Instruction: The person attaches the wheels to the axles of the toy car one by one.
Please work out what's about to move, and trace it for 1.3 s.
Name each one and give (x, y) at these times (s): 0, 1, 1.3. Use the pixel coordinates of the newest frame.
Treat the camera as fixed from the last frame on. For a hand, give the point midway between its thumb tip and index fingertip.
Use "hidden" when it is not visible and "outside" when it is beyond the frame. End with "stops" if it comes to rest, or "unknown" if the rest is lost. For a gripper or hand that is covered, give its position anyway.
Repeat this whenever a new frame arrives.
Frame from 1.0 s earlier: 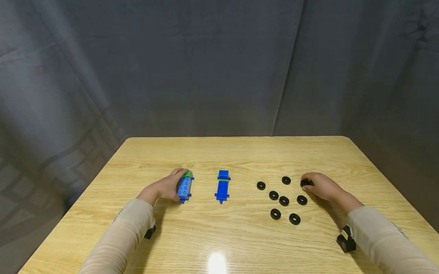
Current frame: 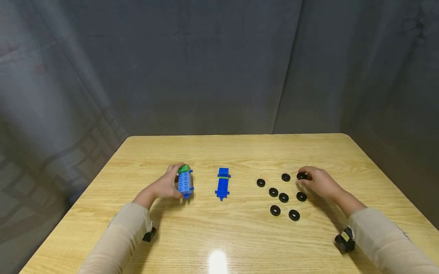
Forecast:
blue toy car with green block: (185, 181) (193, 178) (195, 179)
black toy wheel: (303, 176) (293, 176) (292, 177)
left hand: (186, 181) (193, 179) (196, 180)
right hand: (303, 178) (294, 177) (293, 179)

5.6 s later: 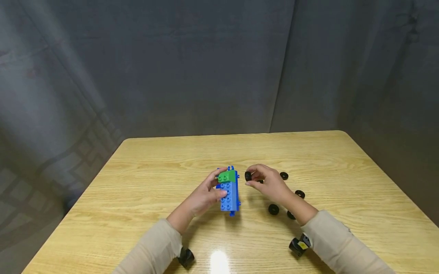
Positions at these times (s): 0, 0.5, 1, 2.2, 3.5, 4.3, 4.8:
blue toy car with green block: (229, 190) (232, 193) (232, 194) (232, 195) (235, 192) (225, 185) (218, 184)
black toy wheel: (248, 176) (246, 177) (244, 179) (242, 180) (244, 177) (231, 171) (224, 170)
left hand: (229, 181) (232, 183) (232, 183) (231, 185) (235, 181) (224, 180) (218, 180)
right hand: (249, 179) (247, 179) (246, 181) (243, 183) (245, 178) (265, 181) (283, 181)

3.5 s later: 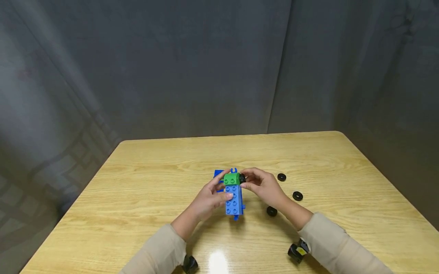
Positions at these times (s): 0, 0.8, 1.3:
blue toy car with green block: (233, 193) (223, 187) (216, 186)
black toy wheel: (242, 178) (229, 172) (222, 172)
left hand: (233, 182) (222, 182) (216, 182)
right hand: (243, 180) (263, 182) (282, 182)

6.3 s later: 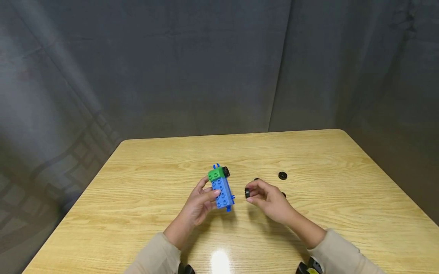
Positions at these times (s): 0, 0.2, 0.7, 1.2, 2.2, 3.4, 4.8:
blue toy car with green block: (222, 188) (223, 188) (225, 188) (226, 189) (227, 191) (229, 192) (234, 199)
black toy wheel: (226, 172) (227, 172) (229, 172) (231, 173) (232, 173) (231, 174) (223, 185)
black toy wheel: (247, 193) (246, 194) (243, 197) (241, 196) (240, 199) (242, 198) (247, 192)
left hand: (220, 185) (221, 185) (223, 185) (224, 185) (227, 186) (225, 184) (227, 193)
right hand: (249, 196) (248, 197) (245, 200) (244, 200) (242, 203) (244, 200) (251, 190)

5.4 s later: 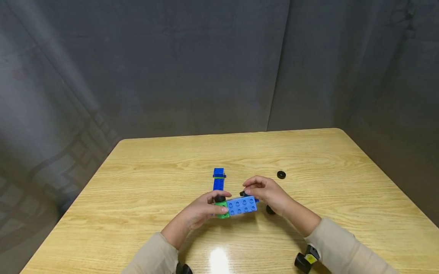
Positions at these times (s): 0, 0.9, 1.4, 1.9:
blue toy car with green block: (235, 207) (231, 201) (226, 199) (222, 195)
black toy wheel: (245, 193) (236, 186) (227, 184) (220, 180)
left hand: (232, 204) (229, 204) (225, 202) (221, 199)
right hand: (247, 191) (261, 188) (279, 192) (292, 200)

